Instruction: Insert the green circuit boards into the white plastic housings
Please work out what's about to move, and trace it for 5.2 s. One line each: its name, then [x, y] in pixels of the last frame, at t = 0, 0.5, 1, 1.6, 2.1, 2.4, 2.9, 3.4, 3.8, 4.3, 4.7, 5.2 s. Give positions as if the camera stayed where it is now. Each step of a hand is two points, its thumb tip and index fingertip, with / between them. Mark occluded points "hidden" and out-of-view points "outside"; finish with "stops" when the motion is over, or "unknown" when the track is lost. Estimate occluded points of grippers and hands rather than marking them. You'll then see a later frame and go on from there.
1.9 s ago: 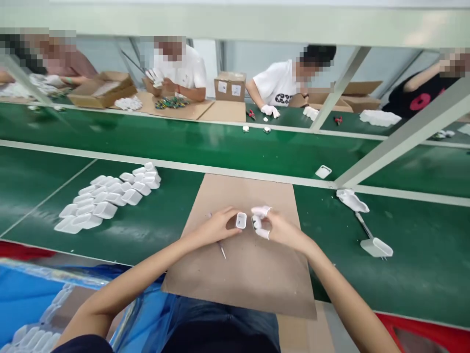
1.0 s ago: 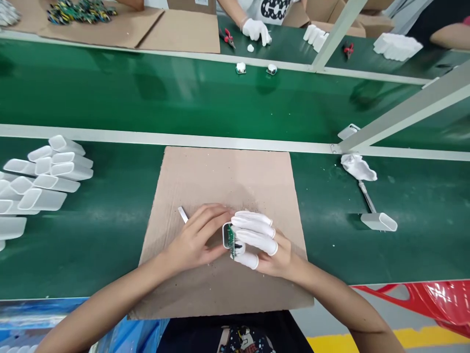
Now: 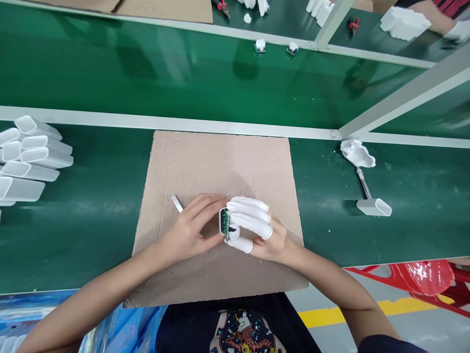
white plastic housing: [224, 222] [224, 220] [224, 218] [224, 222] [224, 221] [224, 219] [228, 227] [226, 226] [220, 221] [219, 230] [219, 235] [219, 229]
left hand: [225, 225]/[234, 205] [224, 223]/[235, 204] [225, 223]/[234, 201] [226, 225]/[235, 199] [224, 223]/[236, 200] [224, 223]/[234, 198] [232, 241]/[243, 216] [228, 238]/[240, 208] [223, 237]/[235, 203] [218, 245]/[226, 226] [210, 247]/[227, 232] [214, 237]/[224, 223]
right hand: [229, 237]/[232, 220] [228, 235]/[229, 217] [228, 233]/[231, 215] [230, 241]/[231, 224] [229, 237]/[231, 219] [226, 242]/[229, 211] [226, 231]/[225, 211] [226, 230]/[223, 214] [249, 218]/[249, 223] [237, 232]/[235, 226] [239, 236]/[232, 240] [239, 230]/[227, 233]

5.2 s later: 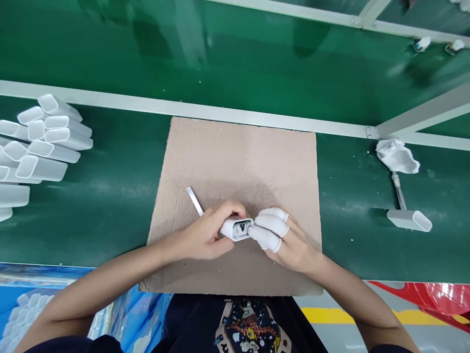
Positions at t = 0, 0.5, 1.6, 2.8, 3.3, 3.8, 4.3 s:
left hand: [230, 235]/[242, 223] [239, 238]/[247, 232] [239, 230]/[246, 225] [239, 233]/[247, 228] [240, 229]/[248, 226] [241, 229]/[247, 221] [246, 236]/[249, 224]
right hand: [258, 232]/[247, 234] [257, 241]/[246, 242] [256, 242]/[238, 241] [253, 245]/[245, 248] [252, 243]/[239, 244] [256, 239]/[243, 241] [258, 241]/[243, 243]

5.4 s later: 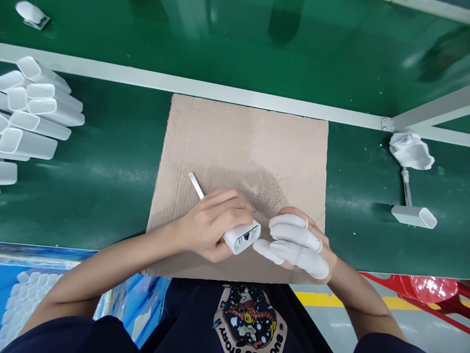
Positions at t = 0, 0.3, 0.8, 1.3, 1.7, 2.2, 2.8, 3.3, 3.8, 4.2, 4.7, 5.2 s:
white plastic housing: [242, 236] [242, 234] [244, 229] [243, 227] [244, 228] [244, 226] [244, 228] [246, 233] [247, 228] [246, 227] [247, 225] [246, 223]
green circuit board with white pad: [247, 236] [247, 234] [249, 229] [250, 226] [250, 228] [249, 226] [248, 229] [249, 234] [252, 229] [251, 228] [252, 226] [251, 224]
left hand: [243, 232]/[254, 229] [242, 229]/[251, 225] [244, 225]/[251, 222] [245, 223]/[252, 218] [246, 225]/[253, 219] [247, 229]/[253, 220] [251, 235]/[255, 220] [250, 235]/[256, 226] [246, 224]/[254, 221] [246, 221]/[253, 219] [246, 220]/[254, 217] [245, 219]/[254, 215]
right hand: [271, 240]/[261, 245] [267, 236]/[256, 241] [260, 232]/[254, 234] [259, 225]/[257, 234] [258, 228]/[255, 240] [257, 232]/[250, 229] [266, 240]/[253, 238] [270, 253]/[244, 250] [266, 245]/[244, 241] [259, 234]/[252, 239] [257, 233]/[254, 242] [255, 232]/[253, 238]

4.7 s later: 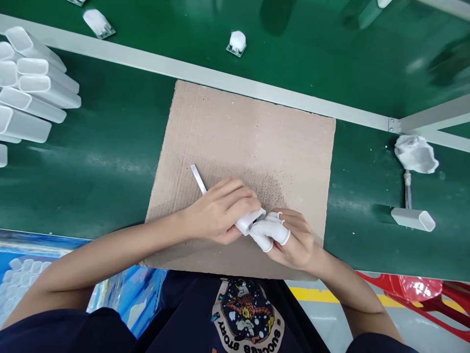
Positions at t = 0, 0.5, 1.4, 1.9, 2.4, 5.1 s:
green circuit board with white pad: [98, 24] [98, 24] [98, 24] [98, 24] [98, 24] [287, 93]
right hand: [259, 229]/[257, 237] [258, 228]/[256, 233] [264, 230]/[257, 221] [268, 229]/[244, 224] [265, 239]/[262, 231] [298, 83]/[302, 78]

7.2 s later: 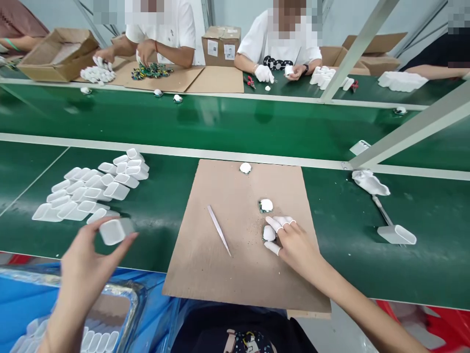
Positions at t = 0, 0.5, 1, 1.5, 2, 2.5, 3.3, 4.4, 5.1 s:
white plastic housing: [116, 230] [251, 206] [247, 223] [256, 219] [258, 218] [258, 228] [242, 225] [243, 226] [242, 221]
green circuit board with white pad: [269, 233] [276, 196] [274, 218] [271, 218] [280, 215] [271, 226] [263, 227] [265, 231] [263, 223]
left hand: [135, 229]/[118, 218] [252, 210]/[260, 194] [265, 234]/[252, 220] [262, 225]/[258, 218] [257, 230]/[262, 207] [259, 237]/[264, 212] [263, 232]/[260, 226] [262, 232]/[261, 225] [262, 227]/[261, 219]
right hand: [271, 237]/[267, 230] [277, 205]/[278, 185] [273, 229]/[279, 201] [268, 227]/[275, 202] [275, 223]/[283, 197] [266, 239]/[276, 207] [259, 240]/[258, 215] [261, 235]/[258, 211] [261, 228]/[261, 213]

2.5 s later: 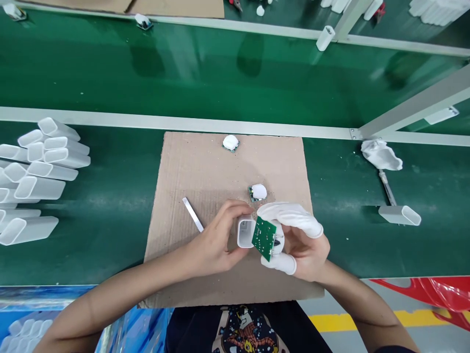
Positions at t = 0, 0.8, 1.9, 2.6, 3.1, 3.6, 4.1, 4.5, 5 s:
white plastic housing: [247, 233] [225, 235] [226, 235] [225, 229] [224, 230] [245, 226] [246, 234] [246, 230] [246, 224]
green circuit board with white pad: [266, 237] [250, 232] [253, 237] [251, 225] [250, 232] [272, 228] [257, 244] [256, 238] [257, 228]
left hand: [249, 241]/[256, 212] [254, 246]/[251, 233] [253, 244]/[252, 231] [252, 237]/[251, 222] [253, 239]/[252, 223] [243, 235]/[252, 208] [248, 239]/[262, 210] [247, 234]/[261, 208] [243, 229]/[257, 204]
right hand: [258, 258]/[276, 221] [248, 251]/[247, 227] [251, 244]/[247, 218] [252, 236]/[251, 219] [246, 248]/[246, 222] [269, 242]/[279, 210] [257, 255]/[256, 236] [253, 248]/[255, 229] [252, 238]/[256, 218]

